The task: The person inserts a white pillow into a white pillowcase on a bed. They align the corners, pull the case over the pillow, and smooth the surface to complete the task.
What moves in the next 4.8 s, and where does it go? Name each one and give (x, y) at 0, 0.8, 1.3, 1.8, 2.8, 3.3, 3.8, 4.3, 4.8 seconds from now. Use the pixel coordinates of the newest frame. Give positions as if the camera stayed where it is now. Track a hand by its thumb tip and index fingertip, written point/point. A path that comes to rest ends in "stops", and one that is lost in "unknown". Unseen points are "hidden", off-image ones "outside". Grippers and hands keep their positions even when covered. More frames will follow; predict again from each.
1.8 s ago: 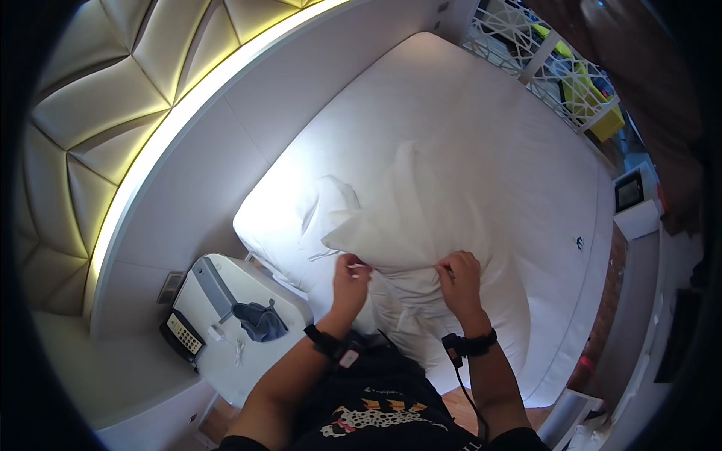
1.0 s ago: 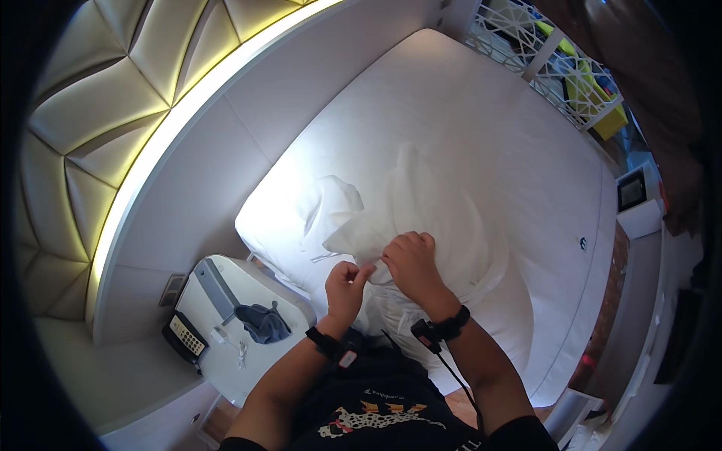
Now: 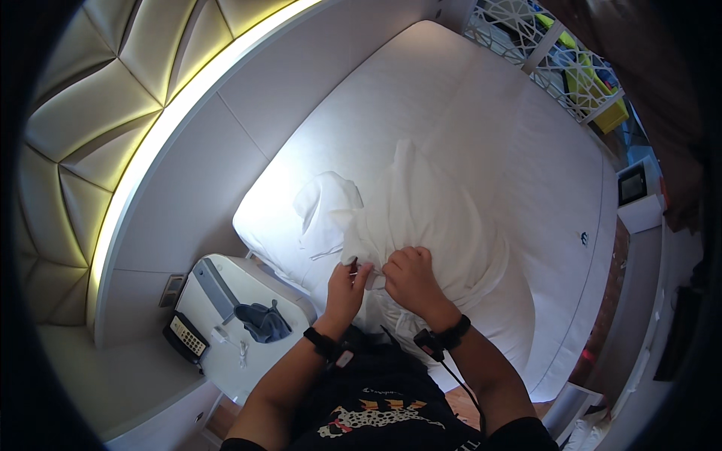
white pillow: (457, 276) (455, 274) (458, 277) (464, 276) (474, 297) (473, 296) (465, 294) (460, 291) (467, 283)
white pillowcase: (426, 223) (425, 222) (427, 224) (428, 229) (427, 242) (429, 254) (421, 247) (428, 248) (431, 246)
left hand: (366, 267)/(362, 263) (364, 269)/(367, 262) (363, 260)/(355, 259) (354, 228)/(354, 240) (336, 220)/(340, 222) (331, 223)/(335, 225) (334, 241)/(325, 239) (364, 253)/(351, 249) (376, 254)/(367, 256)
right hand: (389, 278)/(388, 275) (387, 268)/(385, 269) (383, 270)/(381, 268) (402, 315)/(408, 304) (434, 321)/(433, 314) (451, 349)/(456, 347) (461, 283)/(473, 279) (471, 287)/(478, 283) (441, 313)/(445, 313)

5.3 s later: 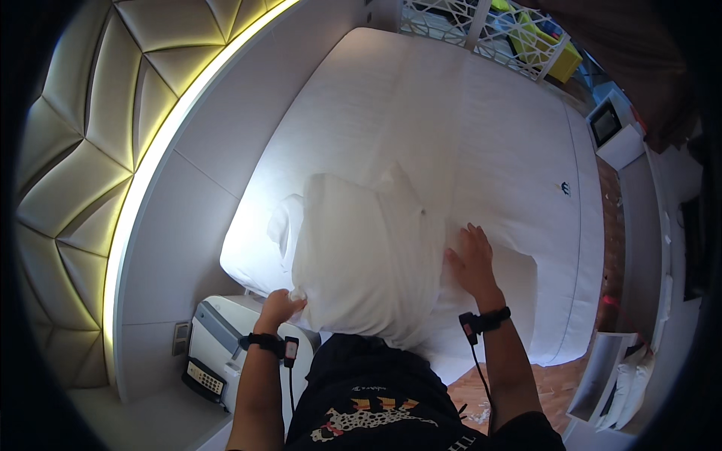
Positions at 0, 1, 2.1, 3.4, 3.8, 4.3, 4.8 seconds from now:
white pillow: (412, 288) (453, 315) (436, 314) stops
white pillowcase: (367, 259) (364, 273) (375, 262) (382, 277) stops
left hand: (307, 303)/(291, 297) (421, 303)/(423, 291) (380, 253)/(383, 245) (376, 210)/(364, 198) (365, 201)/(360, 193) (369, 204)/(372, 198) (374, 213)/(369, 207)
right hand: (445, 256)/(464, 234) (429, 324)/(433, 337) (408, 243)/(413, 238) (407, 233)/(412, 233) (386, 203)/(389, 203) (400, 211)/(401, 211) (392, 211)/(393, 212)

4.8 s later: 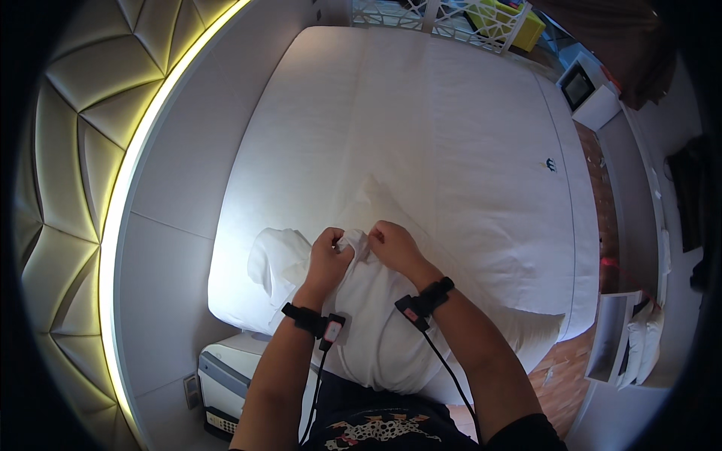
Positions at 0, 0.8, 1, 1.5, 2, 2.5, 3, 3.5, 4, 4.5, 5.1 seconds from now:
white pillow: (438, 344) (434, 342) (434, 342) (431, 342) (430, 343) (429, 342) (430, 345) (433, 346) (434, 347) (434, 353) (439, 359)
white pillowcase: (372, 310) (369, 308) (369, 309) (367, 311) (367, 311) (363, 311) (364, 313) (367, 313) (365, 313) (366, 326) (366, 330)
left hand: (352, 245)/(346, 237) (345, 247)/(344, 235) (343, 244)/(345, 234) (349, 247)/(344, 246) (350, 252)/(347, 240) (342, 252)/(336, 252) (337, 255)/(330, 256) (339, 250)/(337, 252) (331, 248)/(338, 251) (339, 262)/(340, 266) (346, 269)/(347, 258)
right hand: (372, 237)/(374, 237) (363, 243)/(363, 239) (362, 245)/(363, 243) (366, 246)/(367, 243) (367, 250)/(367, 250) (367, 244)/(369, 246) (367, 237)/(374, 240) (367, 238)/(364, 237) (378, 250)/(382, 252) (354, 277)/(360, 267) (365, 281)/(366, 275)

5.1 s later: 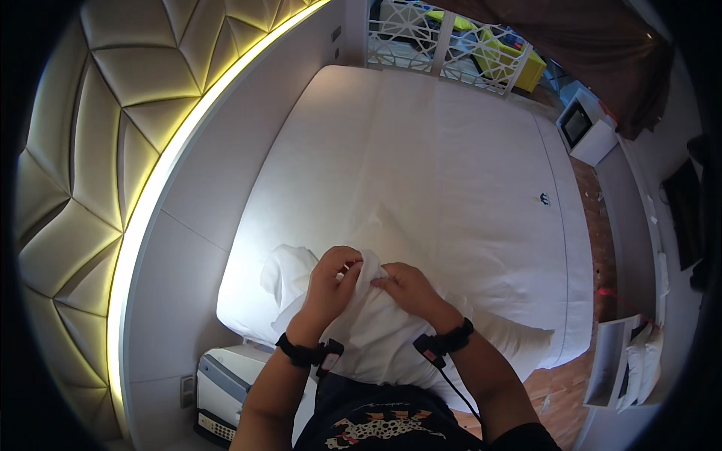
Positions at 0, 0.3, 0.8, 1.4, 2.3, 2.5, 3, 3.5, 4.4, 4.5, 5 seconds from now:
white pillow: (434, 350) (435, 349) (430, 352) (428, 349) (437, 339) (440, 338) (436, 340) (441, 341) (428, 340) (426, 338) (440, 322)
white pillowcase: (372, 322) (374, 327) (371, 326) (372, 327) (376, 321) (379, 318) (382, 317) (385, 318) (384, 316) (386, 312) (384, 297)
left hand: (360, 268)/(361, 258) (370, 279)/(370, 270) (357, 273)/(348, 270) (358, 283)/(354, 280) (369, 266)/(362, 264) (365, 258)/(358, 256) (353, 248)/(347, 248) (339, 243)/(333, 241) (338, 244)/(329, 231) (343, 261)/(329, 237) (400, 349)/(391, 331)
right hand: (374, 281)/(375, 278) (378, 288)/(374, 269) (379, 287)/(379, 266) (386, 276)/(386, 262) (393, 273)/(395, 260) (399, 275)/(402, 270) (421, 283)/(423, 283) (448, 300)/(451, 301) (455, 327)/(461, 327) (438, 345)/(443, 340) (440, 343)/(429, 334)

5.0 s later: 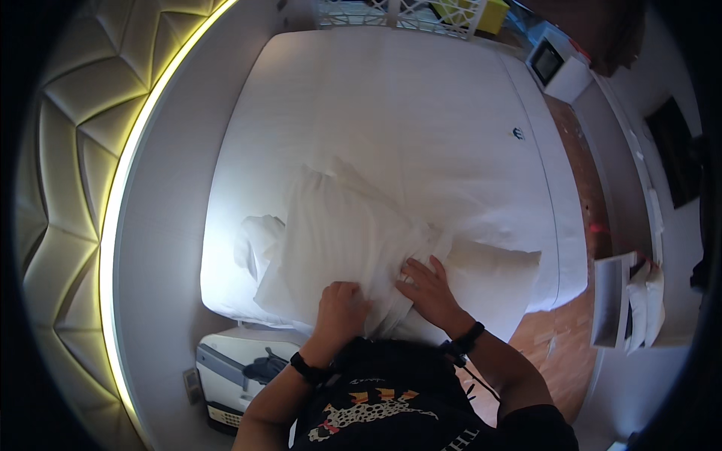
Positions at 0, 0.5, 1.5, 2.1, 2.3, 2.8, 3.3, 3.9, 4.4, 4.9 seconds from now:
white pillow: (408, 271) (433, 274) (430, 272) (428, 272) (416, 269) (427, 297) (438, 285) (403, 277) (399, 285) (400, 287)
white pillowcase: (344, 250) (361, 253) (367, 258) (361, 258) (360, 256) (365, 279) (368, 279) (327, 277) (335, 292) (346, 292)
left hand: (369, 304)/(356, 286) (407, 287)/(399, 280) (445, 317)/(439, 315) (418, 301)/(410, 260) (411, 307)/(406, 268) (406, 272)/(394, 226) (379, 264)/(375, 251) (351, 328)/(348, 319) (384, 281)/(365, 281) (418, 279)/(406, 279)
right hand: (413, 294)/(399, 284) (438, 273)/(433, 268) (476, 298)/(474, 294) (447, 255)/(455, 246) (458, 256)/(471, 242) (448, 291)/(457, 281) (475, 278)/(489, 271) (430, 313)/(437, 309) (399, 303)/(411, 298) (427, 309)/(426, 274)

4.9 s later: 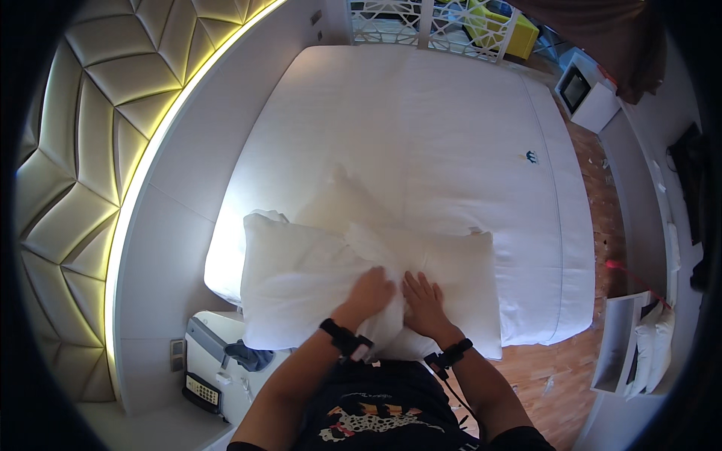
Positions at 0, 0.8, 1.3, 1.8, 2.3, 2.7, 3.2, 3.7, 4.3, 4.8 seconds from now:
white pillow: (375, 290) (374, 293) (375, 303) (369, 292) (379, 277) (379, 276) (390, 276) (386, 270) (402, 256) (416, 248)
white pillowcase: (322, 285) (335, 289) (342, 302) (348, 289) (348, 270) (352, 268) (363, 271) (359, 259) (379, 247) (385, 237)
left hand: (391, 283)/(381, 282) (352, 273)/(350, 264) (344, 260)/(330, 268) (337, 238)/(321, 250) (343, 277)/(333, 249) (346, 287)/(332, 258) (375, 302)/(362, 269) (368, 319)/(369, 282) (361, 255)/(364, 248) (378, 229)/(374, 229)
right hand: (400, 316)/(404, 281) (412, 250)/(422, 254) (397, 273)/(411, 267) (439, 252)/(449, 248) (388, 299)/(391, 282) (404, 342)/(408, 331) (432, 329)/(430, 322) (428, 294)/(416, 288) (446, 319)/(451, 313) (436, 305)/(437, 296)

